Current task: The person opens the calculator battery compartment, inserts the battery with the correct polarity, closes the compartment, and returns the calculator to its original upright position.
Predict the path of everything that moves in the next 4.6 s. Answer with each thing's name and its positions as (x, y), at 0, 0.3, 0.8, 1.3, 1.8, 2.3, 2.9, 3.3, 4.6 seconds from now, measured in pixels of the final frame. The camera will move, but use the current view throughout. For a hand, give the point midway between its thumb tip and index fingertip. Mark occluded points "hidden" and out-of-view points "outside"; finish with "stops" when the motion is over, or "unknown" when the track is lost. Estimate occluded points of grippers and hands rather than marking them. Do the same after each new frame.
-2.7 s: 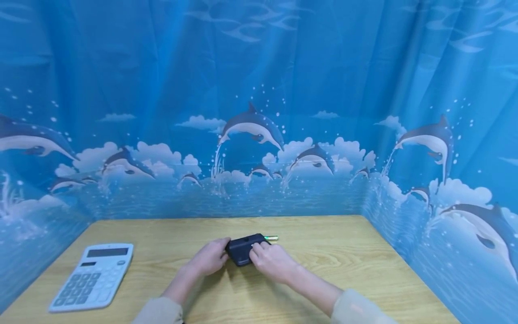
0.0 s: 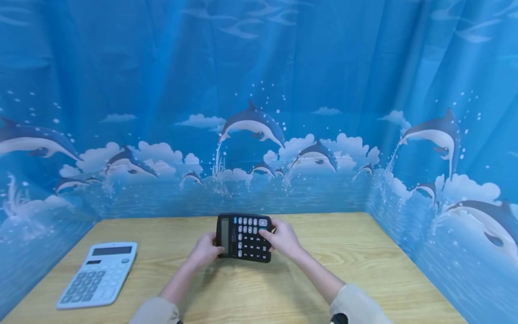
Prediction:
black calculator: (244, 238) (240, 240) (233, 243) (227, 238) (222, 235) (219, 235) (211, 234) stops
left hand: (222, 245) (217, 242) (206, 235) (198, 229) (199, 233) (199, 238) (191, 238) (190, 234) (188, 238)
right hand: (261, 231) (261, 232) (254, 241) (247, 241) (240, 242) (236, 244) (225, 246) (223, 248) (222, 250)

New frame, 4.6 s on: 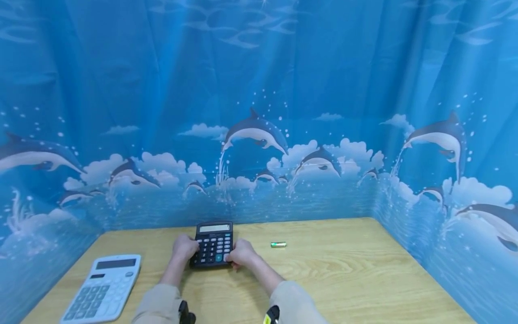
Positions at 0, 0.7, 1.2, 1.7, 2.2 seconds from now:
left hand: (193, 248) (193, 249) (196, 248) (192, 248) (173, 248)
right hand: (227, 259) (227, 259) (229, 258) (226, 252) (207, 247)

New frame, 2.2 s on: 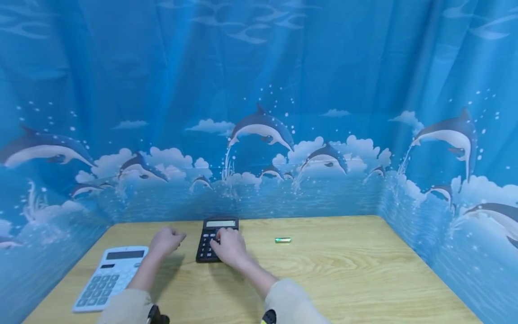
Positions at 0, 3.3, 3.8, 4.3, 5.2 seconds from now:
light blue calculator: (113, 277) (123, 276) (132, 265) (143, 253) (168, 248)
left hand: (180, 241) (109, 281) (113, 269) (129, 249) (151, 245)

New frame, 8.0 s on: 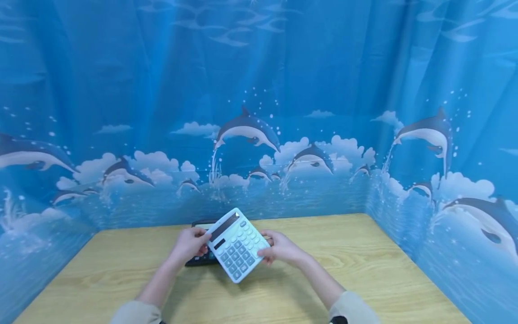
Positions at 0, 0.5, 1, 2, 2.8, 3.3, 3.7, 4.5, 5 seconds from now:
light blue calculator: (237, 245) (248, 249) (259, 247) (263, 251) (255, 253) (252, 265) (255, 273) (256, 280) (256, 281)
left hand: (208, 238) (218, 245) (229, 254) (233, 240) (234, 244) (234, 246) (234, 250) (239, 259) (238, 267)
right hand: (256, 247) (267, 248) (280, 241) (275, 245) (260, 260) (247, 280) (243, 290) (240, 298) (237, 302)

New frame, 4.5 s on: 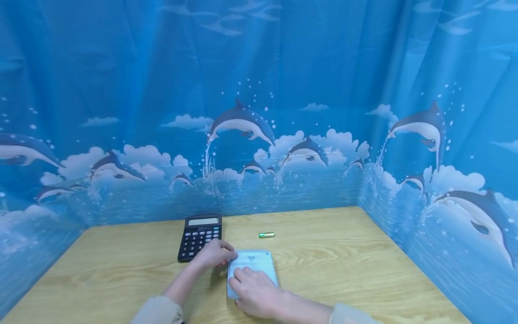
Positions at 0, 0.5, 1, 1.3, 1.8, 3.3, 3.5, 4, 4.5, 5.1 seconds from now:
left hand: (234, 255) (233, 262) stops
right hand: (235, 294) (232, 298) (229, 300) (233, 299) (233, 303) (253, 263) (253, 261) (248, 261) stops

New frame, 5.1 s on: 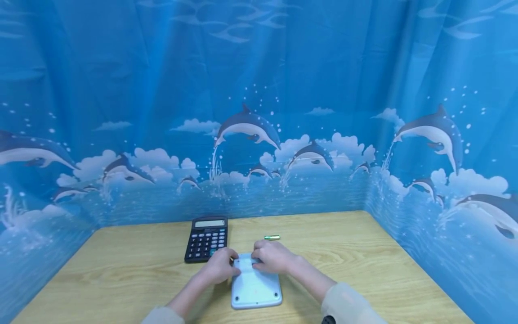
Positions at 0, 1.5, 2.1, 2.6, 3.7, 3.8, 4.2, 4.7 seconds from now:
right hand: (252, 265) (253, 264) (252, 263) (252, 261) (252, 257) stops

